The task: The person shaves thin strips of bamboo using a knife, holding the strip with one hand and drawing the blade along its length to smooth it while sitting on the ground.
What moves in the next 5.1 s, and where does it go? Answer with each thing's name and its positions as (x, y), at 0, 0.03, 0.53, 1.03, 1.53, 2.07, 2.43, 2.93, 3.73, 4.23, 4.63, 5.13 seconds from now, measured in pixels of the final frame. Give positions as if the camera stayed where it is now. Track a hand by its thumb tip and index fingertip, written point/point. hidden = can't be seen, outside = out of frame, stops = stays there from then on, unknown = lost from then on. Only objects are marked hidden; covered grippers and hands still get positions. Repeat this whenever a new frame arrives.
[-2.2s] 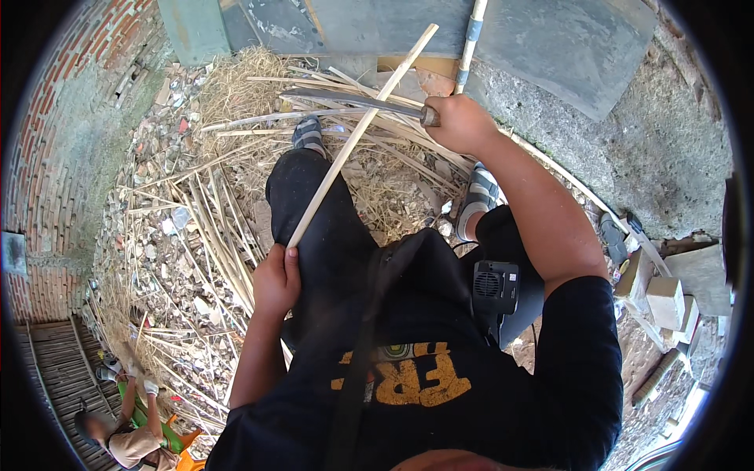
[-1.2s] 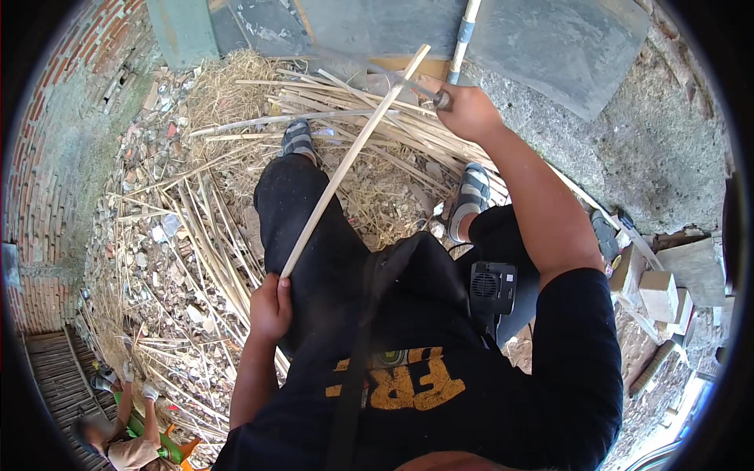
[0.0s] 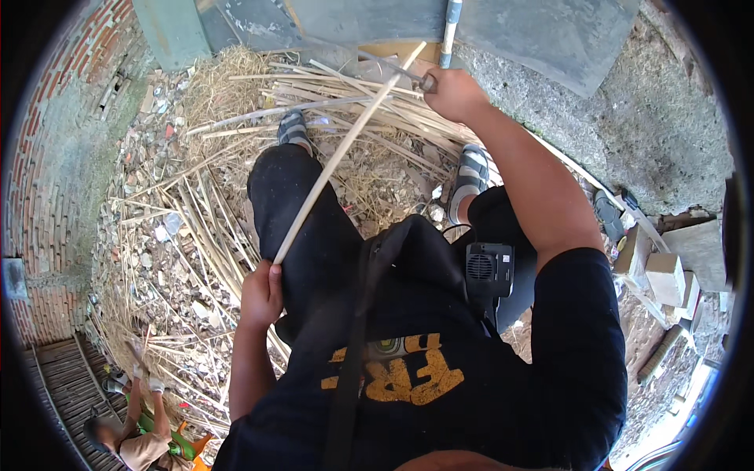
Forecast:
long knife with wooden handle: (377, 59) (376, 64) (357, 81) (339, 111) (330, 139) (352, 87) (355, 83) (346, 94) (350, 95) (335, 108) (334, 109) (327, 145)
right hand: (427, 101)/(421, 94) (431, 96)/(426, 89) (419, 107)/(415, 97) (414, 122)/(407, 111) (406, 133)/(405, 122) (412, 118)/(408, 109) (416, 115)/(411, 107) (416, 113)/(410, 105) (416, 119)/(410, 110) (404, 126)/(400, 114) (408, 124)/(401, 118) (404, 135)/(398, 123)

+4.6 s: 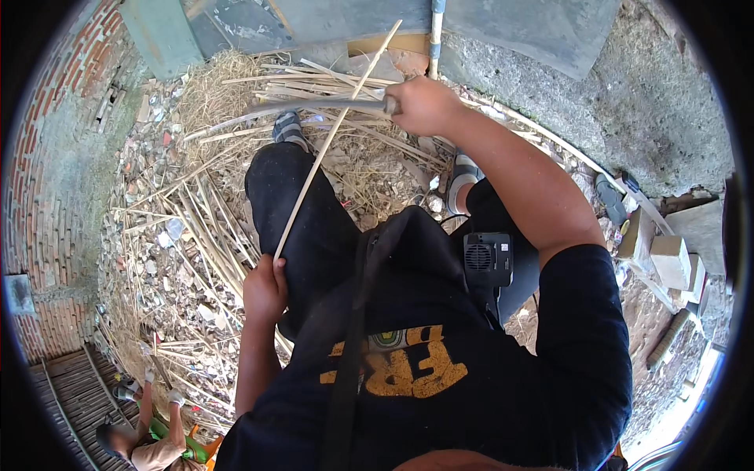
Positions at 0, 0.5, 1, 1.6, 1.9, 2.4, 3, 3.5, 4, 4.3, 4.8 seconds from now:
long knife with wooden handle: (328, 104) (322, 140) (324, 160) (343, 91) (325, 146) (330, 134) (380, 59) (358, 65) (349, 74) (384, 34) (401, 25)
right hand: (402, 115)/(396, 109) (399, 126)/(392, 115) (404, 142)/(395, 129) (411, 109)/(405, 98) (407, 129)/(398, 124) (410, 118)/(401, 109) (425, 90)/(424, 78) (420, 96)/(417, 85) (417, 97)/(409, 87) (429, 74)/(430, 72) (432, 66)/(440, 61)

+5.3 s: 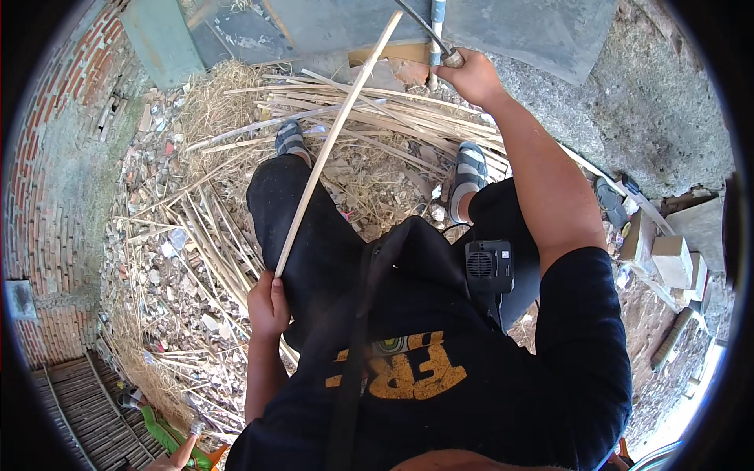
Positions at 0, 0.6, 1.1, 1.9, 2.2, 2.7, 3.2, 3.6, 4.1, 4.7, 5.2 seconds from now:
long thin bamboo strip: (330, 141) (311, 135) (319, 147) (334, 156) (336, 157) (334, 155) (336, 159) (338, 156) (333, 145) (340, 153) (345, 152)
long knife with wooden handle: (424, 25) (418, 24) (334, 111) (323, 137) (336, 112) (315, 153) (345, 115) (346, 119) (368, 92) (391, 64) (403, 39)
right hand: (438, 72)/(447, 67) (432, 70)/(443, 65) (406, 121)/(404, 106) (397, 142)/(395, 133) (401, 131)/(399, 121) (390, 147)/(385, 137) (407, 129)/(399, 121) (405, 127)/(400, 120) (407, 111)/(408, 102) (432, 91)/(428, 83) (453, 69)/(461, 61)

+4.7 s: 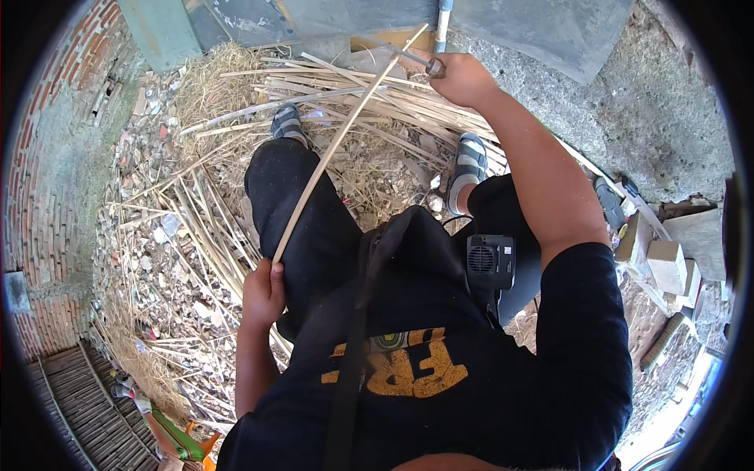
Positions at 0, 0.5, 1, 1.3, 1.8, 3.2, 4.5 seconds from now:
long knife with wooden handle: (395, 49) (408, 25) (350, 88) (323, 131) (349, 71) (326, 103) (320, 111)
right hand: (436, 79)/(432, 71) (459, 58)/(467, 51) (418, 101)/(415, 92) (400, 127)/(398, 116) (409, 97)/(405, 85) (402, 115)/(399, 104) (400, 122)/(392, 116)

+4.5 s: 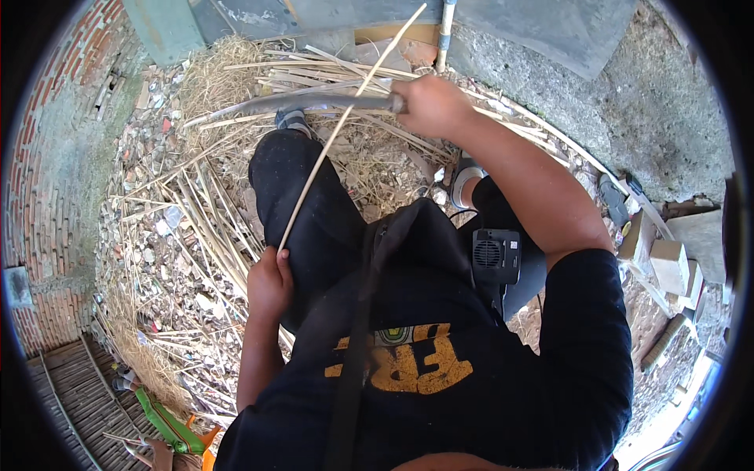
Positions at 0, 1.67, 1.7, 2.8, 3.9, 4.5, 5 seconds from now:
long thin bamboo strip: (339, 125) (345, 127) (344, 125) (347, 124) (350, 124) (325, 44) (360, 51)
long knife with wooden handle: (328, 100) (339, 82) (331, 90) (338, 119) (397, 31) outside (385, 5)
left hand: (284, 249)/(278, 263) (282, 249)/(278, 263) (282, 250)/(277, 264) (283, 247)/(278, 260) (274, 246)/(268, 260) (238, 179)/(237, 198) (253, 148)/(245, 165)
right hand: (408, 113)/(400, 106) (414, 102)/(409, 93) (411, 106)/(406, 96) (415, 111)/(406, 101) (436, 80)/(448, 75) (412, 62)/(427, 59) (408, 66)/(424, 68)

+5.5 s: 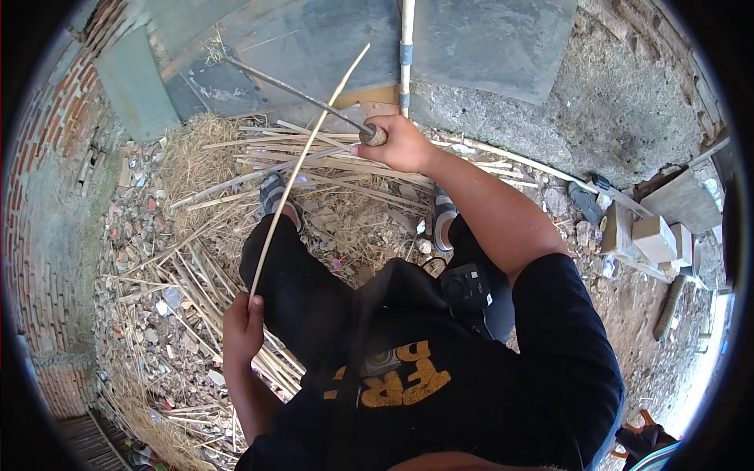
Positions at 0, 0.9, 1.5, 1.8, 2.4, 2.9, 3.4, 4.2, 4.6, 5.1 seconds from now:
long thin bamboo strip: (297, 168) (305, 192) (302, 165) (296, 179) (296, 195) (335, 194) (348, 186) (342, 187) (333, 189) (338, 183)
long knife with wooden handle: (312, 100) (330, 108) (344, 108) (343, 120) (336, 156) (332, 176) (337, 185) (334, 170) (328, 172) (332, 163)
left hand: (257, 294)/(254, 313) (270, 315)/(264, 321) (274, 293)/(267, 296) (278, 321)/(256, 310) (280, 338)/(277, 331) (280, 336)/(279, 342) (288, 327)/(289, 337) (290, 322)/(288, 334) stops
right hand: (354, 154)/(363, 143) (386, 156)/(383, 137) (402, 153)/(400, 136) (401, 159)/(407, 144) (402, 179)/(402, 161) (394, 189)/(393, 170) (394, 194)/(398, 176) (398, 179)/(394, 169) (394, 181)/(390, 171) (401, 169)/(394, 162)

